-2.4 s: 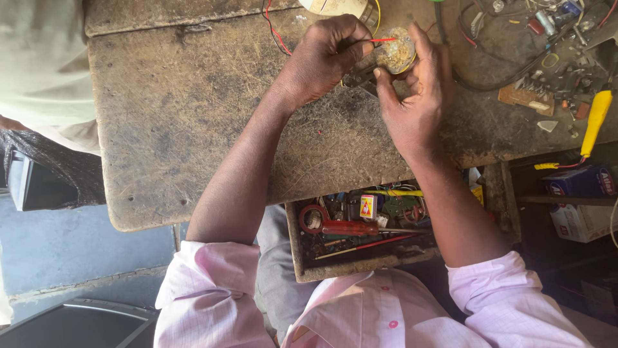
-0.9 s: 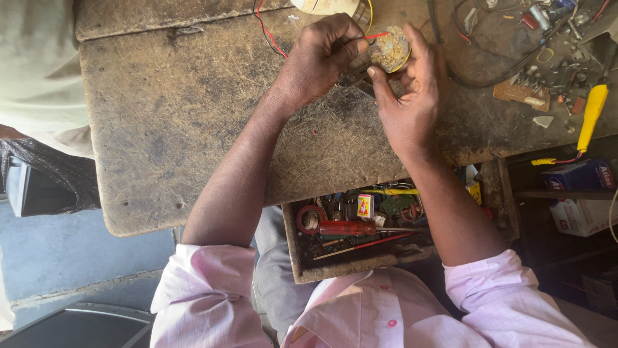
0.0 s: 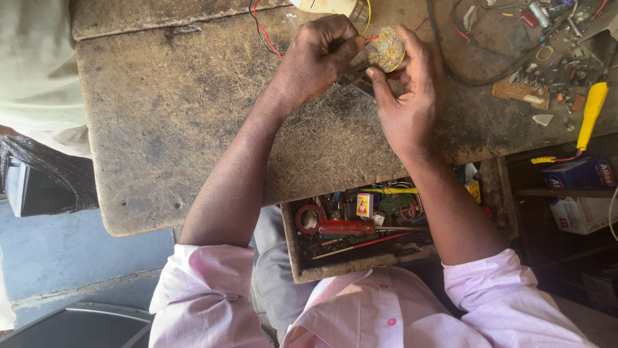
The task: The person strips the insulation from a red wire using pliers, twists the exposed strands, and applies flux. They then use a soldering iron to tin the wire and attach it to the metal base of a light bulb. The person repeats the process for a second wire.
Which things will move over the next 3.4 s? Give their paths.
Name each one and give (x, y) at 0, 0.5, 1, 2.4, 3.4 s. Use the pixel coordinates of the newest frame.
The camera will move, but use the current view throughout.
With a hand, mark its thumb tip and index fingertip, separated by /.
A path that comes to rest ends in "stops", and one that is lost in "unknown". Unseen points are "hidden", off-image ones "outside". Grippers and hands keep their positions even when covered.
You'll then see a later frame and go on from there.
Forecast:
red wire: (370, 39) (371, 33) (365, 28) (359, 25) (366, 32)
left hand: (361, 42)/(351, 53) (362, 43)/(359, 51) (364, 42)/(360, 47) (360, 41)/(356, 41) (365, 48)/(366, 44)
right hand: (371, 72)/(401, 37) (382, 64)/(417, 26) (373, 69)/(404, 27) (371, 70)/(399, 28) (375, 68)/(407, 25)

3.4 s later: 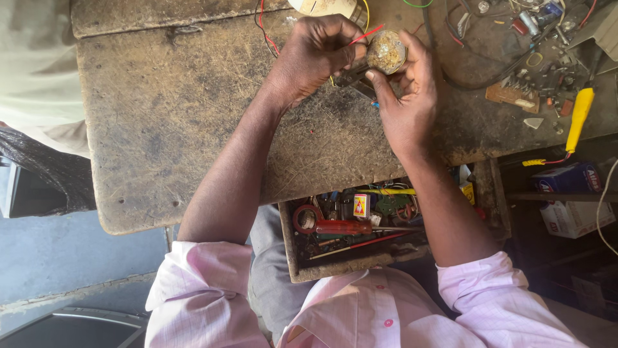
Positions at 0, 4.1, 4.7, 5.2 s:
round yellow flux tin: (386, 52) (460, 96) hidden hidden
red wire: (364, 36) hidden (280, 50) (280, 51)
blue solder spool: hidden (393, 181) (411, 67) (389, 49)
right hand: (372, 71)/(403, 30) (404, 181)/(399, 170) (418, 71)/(416, 56) (399, 52)/(393, 46)

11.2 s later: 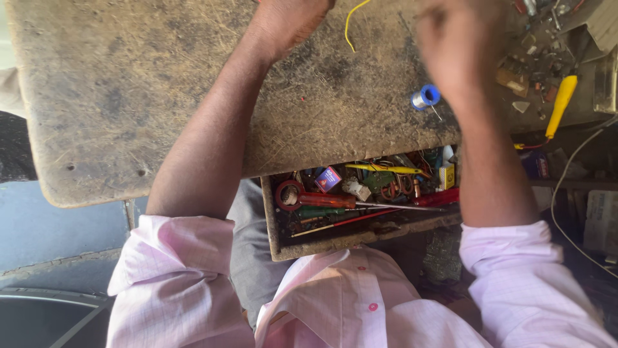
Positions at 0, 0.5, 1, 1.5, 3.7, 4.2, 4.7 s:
white light bulb: hidden hidden hidden hidden outside (338, 15) (344, 18)
right hand: (437, 14)/(439, 27) (259, 149)/(247, 137) (437, 43)/(440, 41) (485, 9)/(488, 7) (319, 29)/outside (341, 36)/outside (346, 33)/outside

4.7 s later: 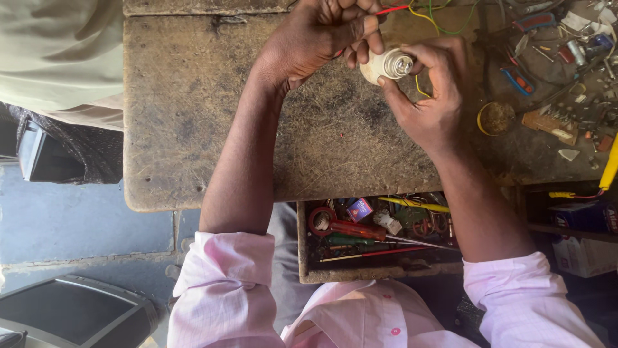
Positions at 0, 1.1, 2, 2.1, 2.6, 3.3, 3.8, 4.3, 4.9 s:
round yellow flux tin: (495, 118) (495, 118) (495, 118) (495, 118) (495, 118) (495, 118) (495, 117) (494, 116) (445, 80)
red wire: (388, 11) (395, 32) (401, 33) (402, 34) (408, 41) (407, 52) (398, 51) (409, 51) (413, 58)
white light bulb: (385, 66) (399, 57) (405, 51) (406, 52) (414, 53) (404, 63) (408, 55) (412, 56) (417, 51)
left hand: (370, 20)/(384, 11) (386, 39)/(394, 37) (391, 40)/(399, 41) (390, 40)/(399, 42) (396, 48)/(411, 42) (394, 61)/(405, 52) (388, 58)/(399, 44) (400, 63)/(406, 51) (403, 71)/(407, 63)
right hand: (386, 77)/(407, 52) (389, 65)/(413, 41) (397, 68)/(420, 40) (401, 67)/(427, 30) (416, 72)/(440, 46) (412, 65)/(418, 61) (474, 64)/(518, 47) (476, 133)/(514, 114) (429, 103)/(478, 64)

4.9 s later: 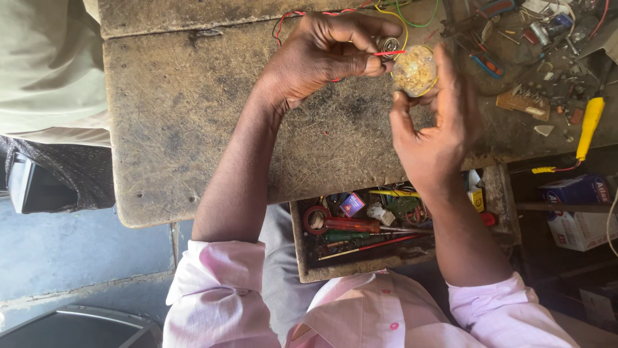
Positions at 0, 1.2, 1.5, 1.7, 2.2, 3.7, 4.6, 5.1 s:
round yellow flux tin: (415, 71) (410, 69) (412, 68) (411, 68) (411, 69) (443, 97) stops
red wire: (384, 53) (384, 56) (383, 56) (383, 56) (382, 57) (371, 42) (326, 75) (326, 76)
white light bulb: (387, 45) (387, 46) (386, 45) (386, 46) (386, 47) (380, 49) (368, 50) (369, 51)
yellow soldering iron: (592, 122) (592, 122) (592, 122) (592, 122) (592, 122) (592, 122) (592, 117) outside
left hand: (376, 66)/(379, 58) (376, 72)/(379, 61) (377, 71)/(380, 60) (377, 71)/(381, 60) (376, 69)/(379, 62) (363, 53)/(365, 52) (347, 48)/(348, 46) (346, 52)/(344, 50)
right hand: (406, 95)/(444, 52) (399, 94)/(437, 52) (406, 94)/(437, 55) (403, 91)/(434, 55) (400, 84)/(436, 45) (441, 110)/(471, 92) (583, 155)/(592, 147) outside

